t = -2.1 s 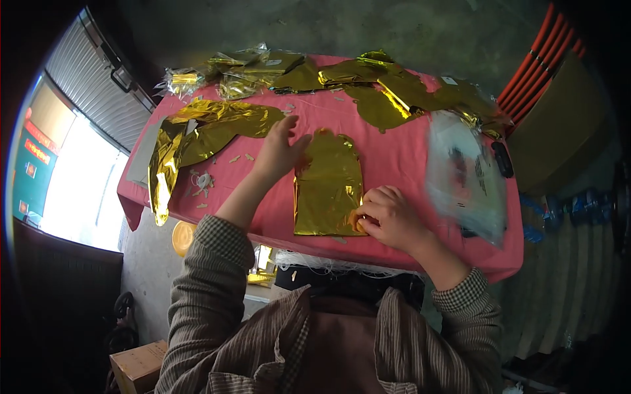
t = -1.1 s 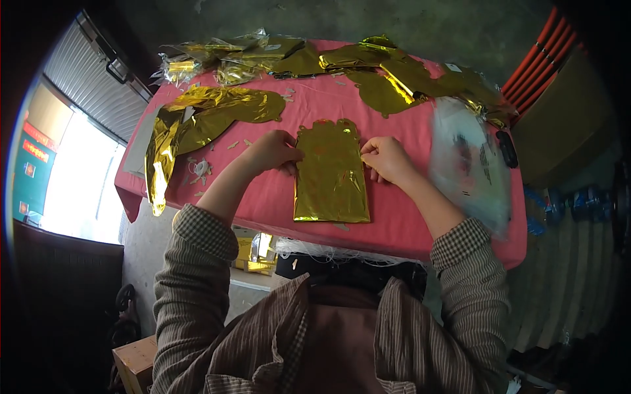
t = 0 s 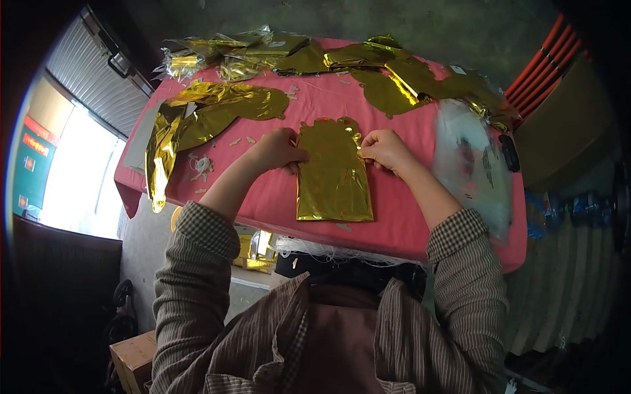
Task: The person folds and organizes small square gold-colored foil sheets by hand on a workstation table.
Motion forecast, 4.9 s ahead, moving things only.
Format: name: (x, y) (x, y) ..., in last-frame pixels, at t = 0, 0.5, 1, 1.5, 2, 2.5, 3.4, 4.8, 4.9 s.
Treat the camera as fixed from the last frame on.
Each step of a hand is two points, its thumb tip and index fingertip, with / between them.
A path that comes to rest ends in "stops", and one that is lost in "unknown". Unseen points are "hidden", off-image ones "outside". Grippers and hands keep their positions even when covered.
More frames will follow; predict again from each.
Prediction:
left hand: (305, 157)/(300, 149) (339, 222)/(354, 189) stops

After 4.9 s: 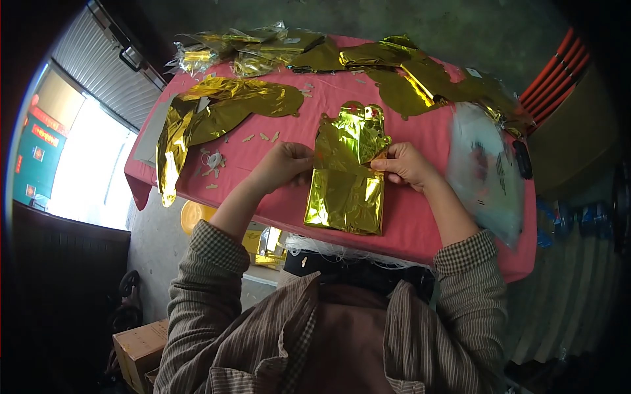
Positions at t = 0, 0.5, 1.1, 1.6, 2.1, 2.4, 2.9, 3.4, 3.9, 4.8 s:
folded gold foil balloon sheet: (347, 171) (349, 171) (350, 172) (349, 173) (351, 177) (352, 177) (355, 201) (358, 203) (350, 204) (346, 205)
left hand: (315, 161)/(318, 166) (317, 160)/(313, 157) (314, 154)/(319, 162) (322, 158)/(319, 157) (325, 159)/(322, 161) (322, 166)/(323, 162) (325, 183)/(339, 175) (336, 220)/(353, 206) (337, 223)/(348, 212) (308, 183)/(317, 174)
right hand: (372, 165)/(372, 164) (371, 165)/(372, 167) (371, 165)/(373, 167) (373, 166)/(373, 168) (373, 164)/(375, 165) (373, 168)/(374, 167) (380, 180)/(382, 178) (394, 176)/(386, 170) (353, 203)/(352, 170) (352, 209)/(353, 172)

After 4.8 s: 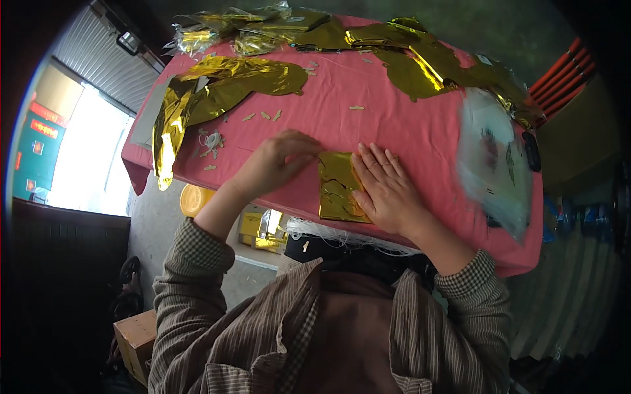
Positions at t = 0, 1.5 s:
left hand: (312, 163)/(322, 154) (325, 165)/(326, 160)

